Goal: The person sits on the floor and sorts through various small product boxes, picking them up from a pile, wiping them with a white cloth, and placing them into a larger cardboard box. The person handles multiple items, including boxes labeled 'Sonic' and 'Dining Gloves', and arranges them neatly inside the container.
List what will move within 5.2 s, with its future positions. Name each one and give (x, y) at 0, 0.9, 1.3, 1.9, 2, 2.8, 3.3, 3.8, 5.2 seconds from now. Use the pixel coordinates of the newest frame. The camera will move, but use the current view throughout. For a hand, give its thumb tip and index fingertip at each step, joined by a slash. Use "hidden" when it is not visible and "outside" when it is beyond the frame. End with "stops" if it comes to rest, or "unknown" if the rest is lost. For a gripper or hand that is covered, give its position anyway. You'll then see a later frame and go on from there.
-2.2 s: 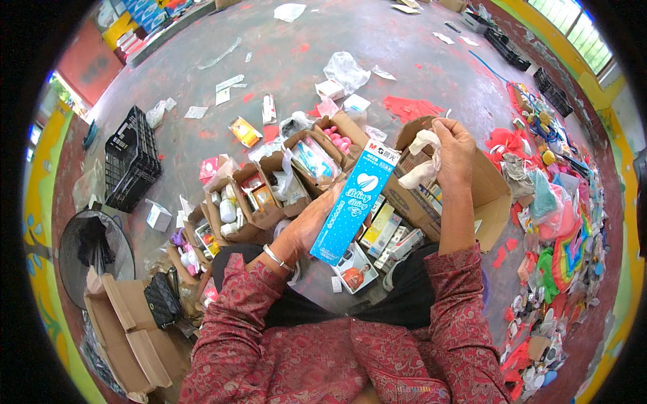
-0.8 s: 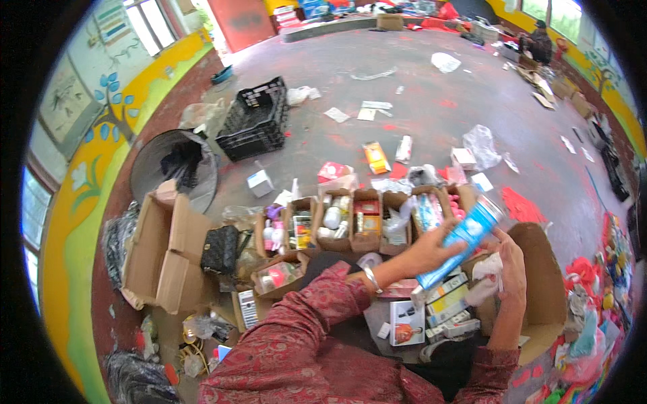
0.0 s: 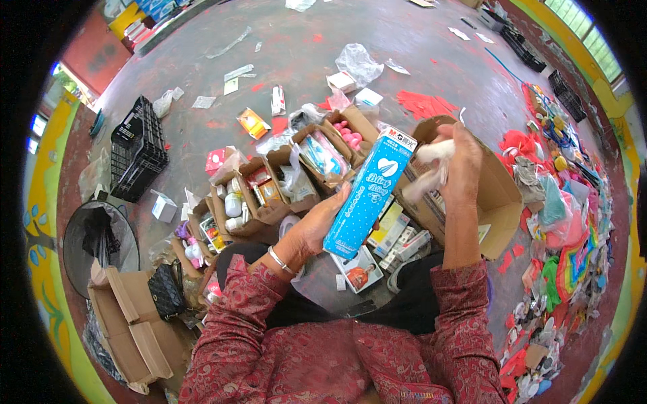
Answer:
long blue M&G box: (370, 193) (364, 204) (360, 189) (358, 175) (361, 183) (357, 180) (304, 151) (313, 160) (326, 148)
white wiping cloth: (430, 167) (422, 155) (433, 165) (396, 182) (396, 153) (384, 155) (319, 199) (371, 169) hidden
left hand: (344, 180)/(376, 200) (340, 187)/(365, 201) (337, 179)/(369, 194) (361, 207)/(348, 161) (365, 214)/(355, 168) (356, 195)/(356, 170) (294, 153)/(295, 144) (294, 159)/(319, 146) (302, 150)/(334, 143)
right hand: (450, 126)/(437, 133) (433, 132)/(432, 126) (460, 125)/(452, 124) (387, 175)/(382, 157) (388, 158)/(387, 139) (382, 143)/(381, 134) (340, 216)/(331, 215) (376, 170)/(382, 155) (323, 191)/(332, 189)

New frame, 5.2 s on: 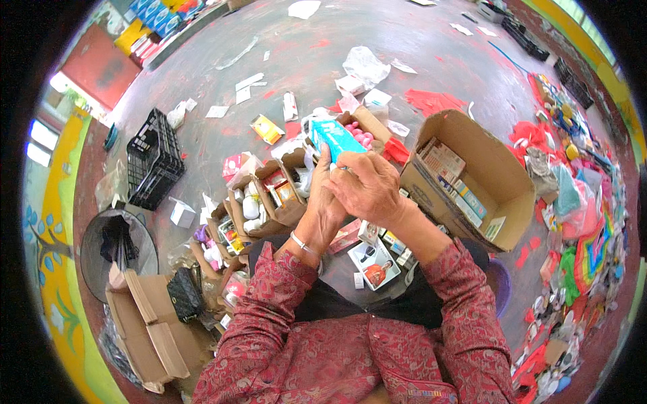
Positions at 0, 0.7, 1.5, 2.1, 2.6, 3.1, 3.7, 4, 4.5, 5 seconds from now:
long blue M&G box: (338, 142) (342, 135) (329, 130) (358, 155) (354, 164) (367, 172) (339, 148) (320, 149) (324, 143) (353, 154)
white wiping cloth: hidden (330, 182) (372, 208) (356, 166) (429, 141) (416, 143) (333, 204) (360, 196) (348, 194) (334, 191)
left hand: (316, 146)/(345, 137) (322, 143)/(350, 132) (307, 132)/(344, 123) (334, 148)/(365, 147) (331, 151)/(369, 152) (339, 155)/(378, 166) (314, 139)/(350, 131) (301, 139)/(332, 129) (299, 133)/(338, 130) (329, 148)/(363, 149)
right hand: (336, 179)/(344, 176) (345, 168)/(352, 167) (350, 163)/(358, 162) (373, 157)/(376, 153) (451, 111)/(440, 110) (441, 107)/(431, 111) (344, 201)/(353, 198) (348, 192)/(364, 172) (344, 204)/(357, 182) (349, 181)/(356, 172)

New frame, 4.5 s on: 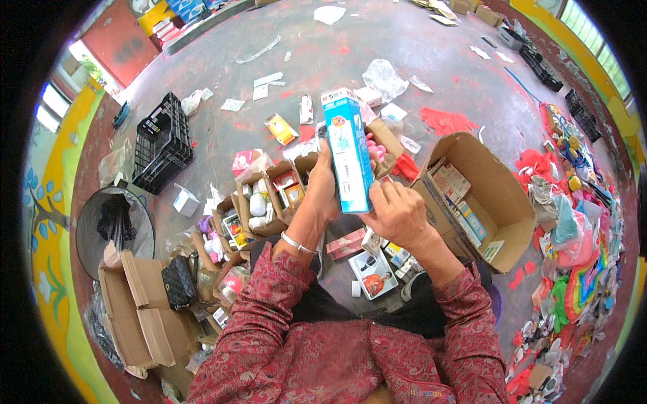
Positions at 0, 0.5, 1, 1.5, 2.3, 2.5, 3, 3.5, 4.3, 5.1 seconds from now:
long blue M&G box: (348, 151) (373, 165) (389, 196) (350, 166) (354, 165) (359, 170) (369, 172) (353, 162) (370, 175) (339, 158)
white wiping cloth: (368, 203) (356, 198) (438, 152) (413, 175) (419, 173) (420, 164) (417, 173) (400, 185) (390, 176) (416, 174)
left hand: (325, 138)/(362, 140) (351, 156)/(384, 162) (374, 177)/(398, 197) (332, 152)/(362, 146) (336, 151)/(370, 148) (343, 153)/(379, 154) (360, 157)/(384, 164) (347, 154)/(372, 150) (354, 155)/(382, 165) (323, 140)/(359, 138)
right hand: (360, 212)/(374, 192) (371, 190)/(379, 183) (448, 130)/(453, 131) (415, 157)/(418, 158) (440, 141)/(436, 144) (435, 144)/(430, 138) (442, 140)/(442, 134) (408, 174)/(396, 164) (397, 158)/(401, 160) (417, 160)/(422, 169)

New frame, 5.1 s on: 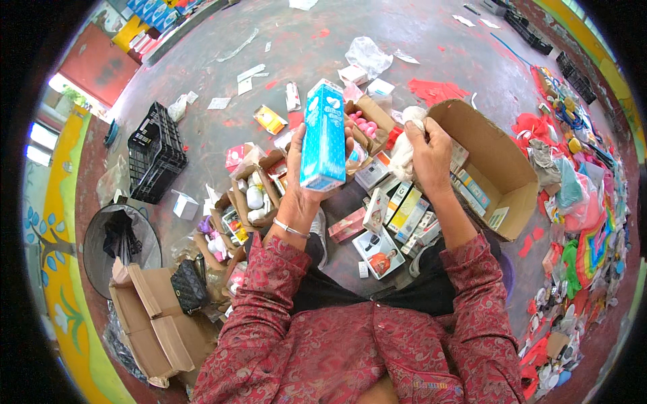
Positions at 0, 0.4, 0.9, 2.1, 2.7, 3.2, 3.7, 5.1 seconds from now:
long blue M&G box: (323, 136) (345, 138) (378, 165) (365, 136) (366, 119) (492, 111) (486, 181) (465, 181)
white wiping cloth: (406, 143) (381, 184) (452, 129) hidden hidden (513, 157) (520, 188) (470, 196)
left hand: (304, 120)/(342, 114) (326, 128)/(358, 120) (356, 155)/(374, 151) (363, 130)/(376, 130) (345, 125)/(370, 127) (391, 170)/(398, 175) (393, 188)/(391, 195) (389, 204)/(390, 207)
right hand: (405, 129)/(412, 138) (365, 166)/(377, 159) (460, 101)/(459, 107) (371, 143)/(373, 134) (379, 124)/(376, 117) (494, 121)/(488, 114) (491, 192)/(496, 182) (470, 184)/(469, 176)

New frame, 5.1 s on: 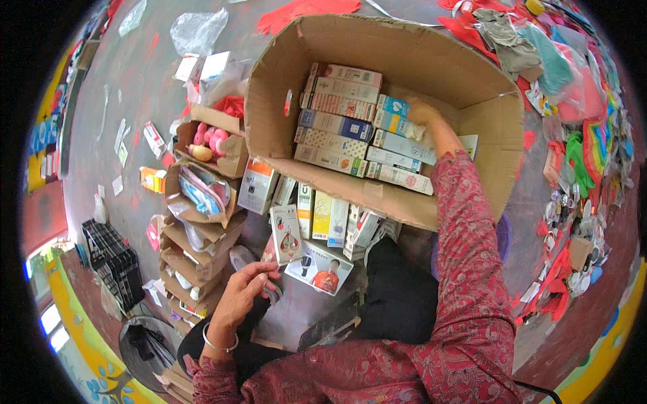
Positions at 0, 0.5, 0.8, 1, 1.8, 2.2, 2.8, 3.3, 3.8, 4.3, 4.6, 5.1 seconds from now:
long blue M&G box: (400, 109) (414, 122) stops
white wiping cloth: (416, 129) (406, 116) (330, 265) hidden hidden hidden hidden (340, 290) (190, 312) (244, 301) (221, 342) (225, 340)
small white box with red picture: (286, 234) (286, 234) (286, 234) (288, 227) (305, 259) (317, 259) stops
long white M&G box with U logo: (304, 209) (304, 209) (304, 209) (304, 209) (304, 209) (304, 209) (306, 191) (282, 222) (203, 344) (183, 376) (183, 374) (185, 363)
left hand: (265, 275)/(274, 267) (251, 278)/(259, 267) (252, 263)/(250, 256) (286, 243)/(274, 237) (296, 273)/(292, 262) (310, 242)/(301, 245) (316, 210)/(302, 208) (288, 230)/(291, 215) (220, 326)/(200, 265) (204, 364)/(179, 302) (201, 369)/(173, 306) (172, 319)/(215, 328)
right hand: (408, 114)/(404, 100) (386, 61)/(388, 79) (305, 257)/(309, 246) (318, 285)/(320, 277) (330, 284)/(329, 278) (330, 284)/(330, 278) (329, 283)/(329, 276) (311, 279)/(321, 272) (199, 310)/(185, 296) (186, 263)/(201, 259) (174, 332)/(179, 299) (173, 321)/(183, 306)

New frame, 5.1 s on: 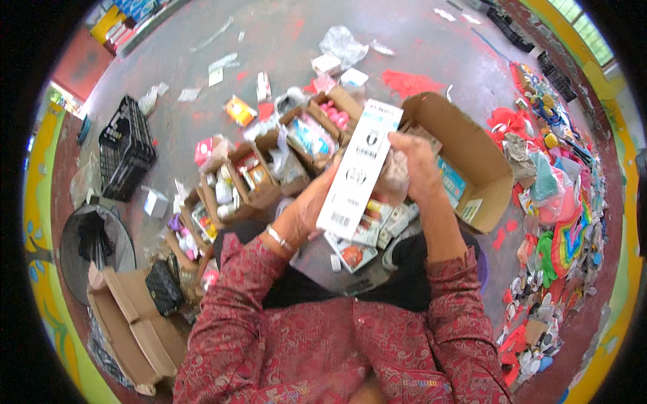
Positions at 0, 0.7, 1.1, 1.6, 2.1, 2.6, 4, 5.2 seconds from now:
white wiping cloth: (394, 174) (425, 158) (444, 149) (420, 118) (404, 138) (371, 168) (422, 140) (395, 175)
long white M&G box with U logo: (359, 169) (347, 155) (352, 157) (366, 176) (361, 166) (342, 149) (346, 186) (326, 156)
left hand: (334, 155)/(376, 173) (326, 146)/(357, 157) (329, 143)/(366, 156) (344, 161)/(373, 173) (341, 159)/(373, 165) (321, 139)/(344, 133) (330, 160)/(361, 178) (312, 140)/(336, 142)
right hand: (391, 138)/(379, 145) (339, 180)/(342, 175) (459, 124)/(456, 123) (427, 110)/(430, 102) (408, 120)/(412, 116) (370, 149)/(367, 146) (429, 109)/(426, 114) (395, 128)/(391, 149)

